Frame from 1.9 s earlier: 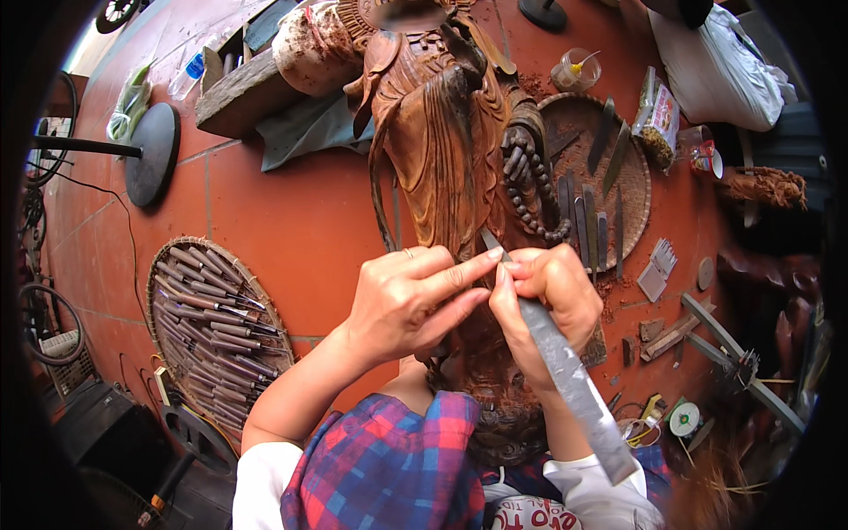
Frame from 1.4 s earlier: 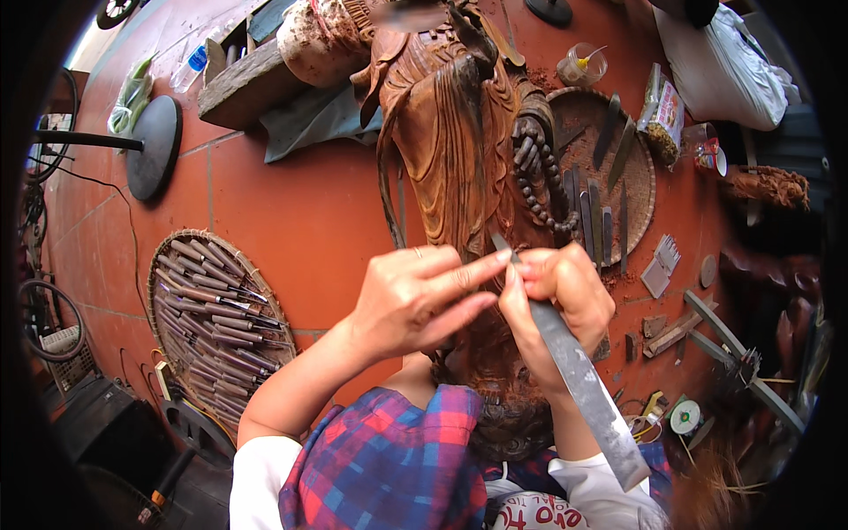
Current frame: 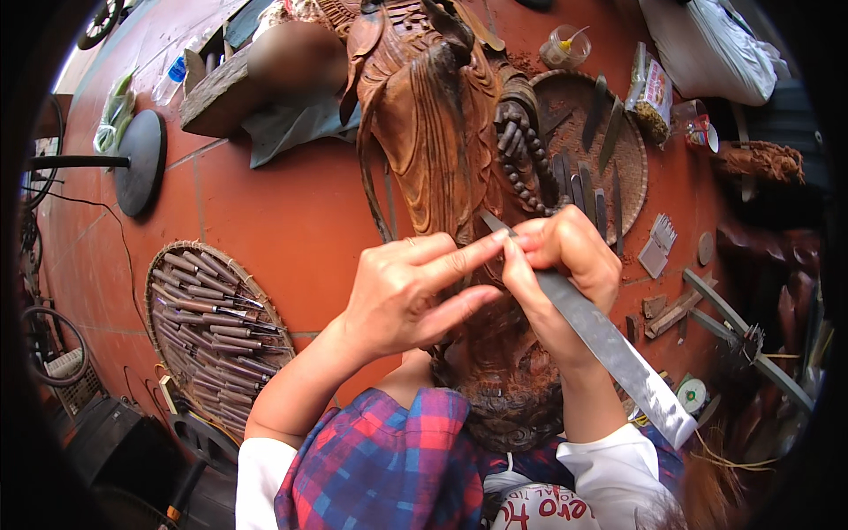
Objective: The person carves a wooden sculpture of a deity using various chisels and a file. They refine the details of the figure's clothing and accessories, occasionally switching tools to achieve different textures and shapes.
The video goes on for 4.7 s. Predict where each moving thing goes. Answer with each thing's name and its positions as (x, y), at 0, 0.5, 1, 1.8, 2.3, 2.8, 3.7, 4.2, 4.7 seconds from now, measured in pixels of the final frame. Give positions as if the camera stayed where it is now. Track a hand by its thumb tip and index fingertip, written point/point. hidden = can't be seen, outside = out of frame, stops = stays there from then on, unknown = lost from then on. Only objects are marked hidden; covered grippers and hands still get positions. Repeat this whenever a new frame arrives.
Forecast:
long gray steel scraper blade: (596, 331) (596, 345) (552, 424) (538, 377) (624, 366) (605, 322) (595, 312) (588, 332) (606, 324)
left hand: (482, 293)/(500, 235) (486, 305)/(506, 246) (483, 314)/(499, 296) (477, 270)/(494, 248) (452, 302)/(450, 279) (487, 303)/(510, 273) (497, 298)/(521, 252) stops
right hand: (510, 250)/(540, 270) (512, 257)/(540, 277) (463, 373)/(489, 329) (490, 312)/(502, 278) (546, 352)/(576, 315) (550, 289)/(563, 273) (533, 270)/(548, 268) (525, 271)/(542, 276) (539, 277)/(557, 279)

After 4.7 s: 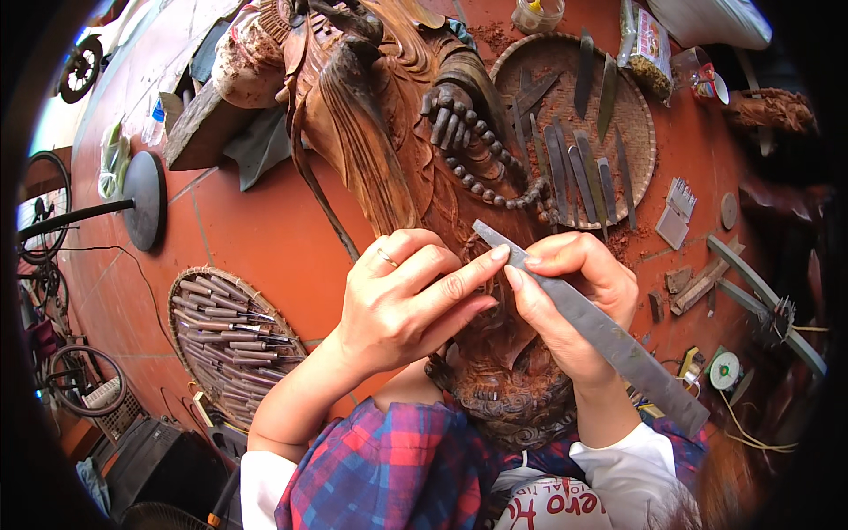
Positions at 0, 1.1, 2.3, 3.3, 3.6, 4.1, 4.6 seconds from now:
long gray steel scraper blade: (596, 329) (678, 321) (560, 290) (589, 292) (574, 294) (599, 301) (577, 335)
left hand: (479, 301)/(498, 251) (458, 325)/(460, 266) (513, 267)/(575, 263) (499, 227)/(558, 220) (503, 231)/(559, 226) (500, 233)/(557, 232) (469, 284)/(530, 257)
right hand: (515, 277)/(535, 278) (605, 311)/(637, 307) (517, 239)/(519, 222) (510, 220)/(503, 203) (514, 225)/(505, 206) (508, 226)/(500, 206) (511, 258)/(512, 232)

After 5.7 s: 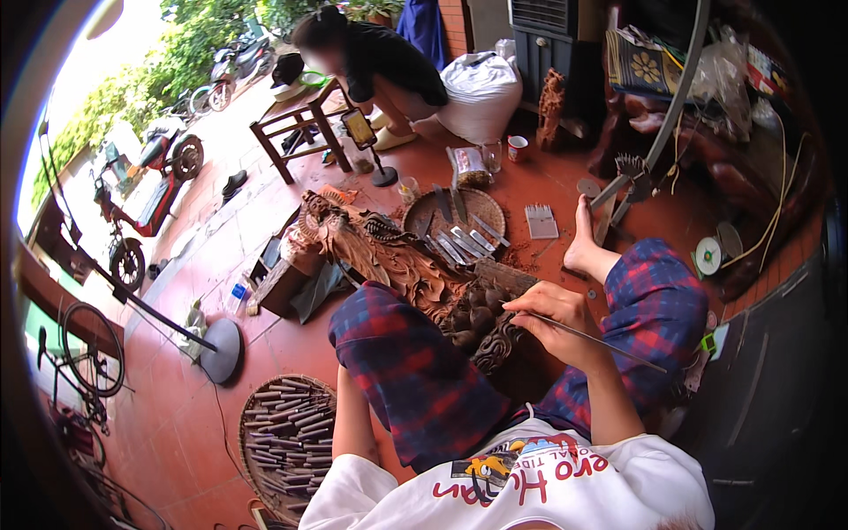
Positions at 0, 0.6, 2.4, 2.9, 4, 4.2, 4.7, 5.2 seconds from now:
long gray steel scraper blade: (590, 339) (519, 314) (446, 196) (437, 203) stops
tarnished greenish steel scraper blade: (470, 242) (470, 242) (470, 242) (470, 242) (470, 242) (460, 244) (455, 229) (410, 235)
left hand: (408, 324)/(386, 324) (392, 345)/(376, 341) (385, 307)/(389, 297) (373, 315)/(376, 305) (369, 317)/(372, 310) (372, 318)/(374, 311) (371, 315)/(375, 307) (382, 296)/(382, 281)
right hand: (512, 321)/(508, 307) (457, 322)/(451, 308) (481, 218)/(487, 218) (466, 234)/(468, 229) (488, 249)/(494, 249) (473, 254)/(478, 253) (467, 243)/(477, 244) (415, 258)/(408, 257)

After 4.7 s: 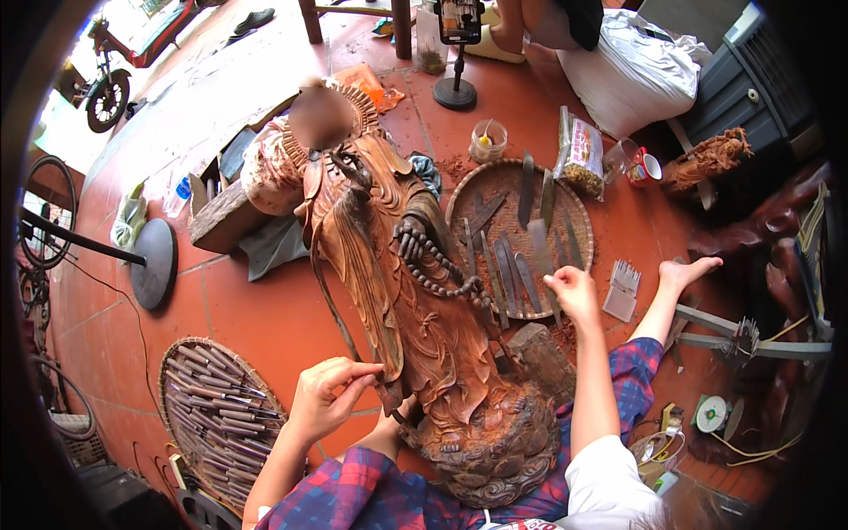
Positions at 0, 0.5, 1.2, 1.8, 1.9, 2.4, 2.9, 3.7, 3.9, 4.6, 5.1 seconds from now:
tarnished greenish steel scraper blade: (543, 258) (519, 386) (502, 405) (503, 399) (501, 404) (501, 409) (501, 405) (500, 401) (493, 405) (490, 402) (487, 399)
left hand: (368, 380)/(377, 369) (397, 373)/(407, 353) (406, 384)/(419, 340) (416, 385)/(431, 338) (418, 386)/(434, 338) (416, 386)/(431, 339) (419, 389)/(437, 342) (426, 391)/(441, 338) (426, 394)/(440, 340) (430, 394)/(448, 347) (430, 390)/(443, 347)
right hand: (543, 277)/(554, 286) (491, 377)/(477, 355) (452, 364)/(461, 354) (447, 363)/(451, 352) (444, 367)/(450, 354) (442, 372)/(450, 361) (442, 369)/(450, 361) (448, 372)/(459, 356) (443, 374)/(451, 358) (452, 364)/(459, 358) (451, 361)/(456, 356)

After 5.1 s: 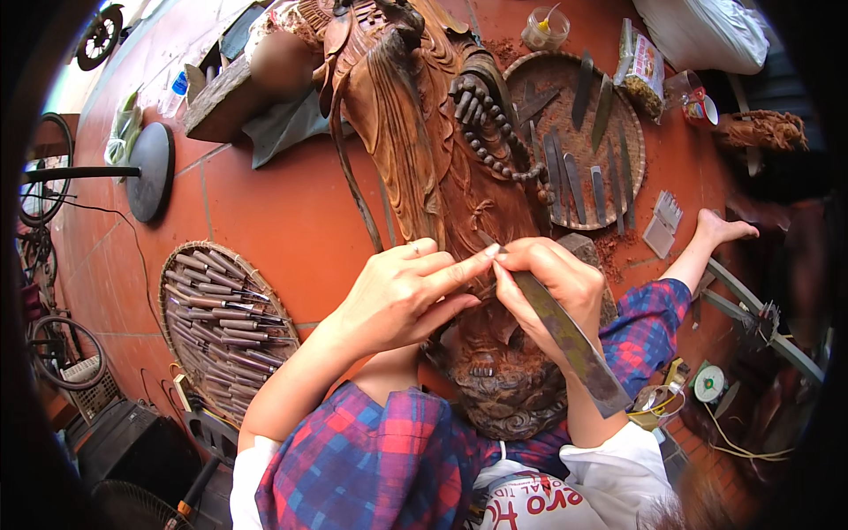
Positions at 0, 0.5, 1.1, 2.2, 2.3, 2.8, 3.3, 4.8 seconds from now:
tarnished greenish steel scraper blade: (559, 327) (565, 329) (542, 337) (551, 330) (550, 330) (551, 326) (544, 327) (545, 321)

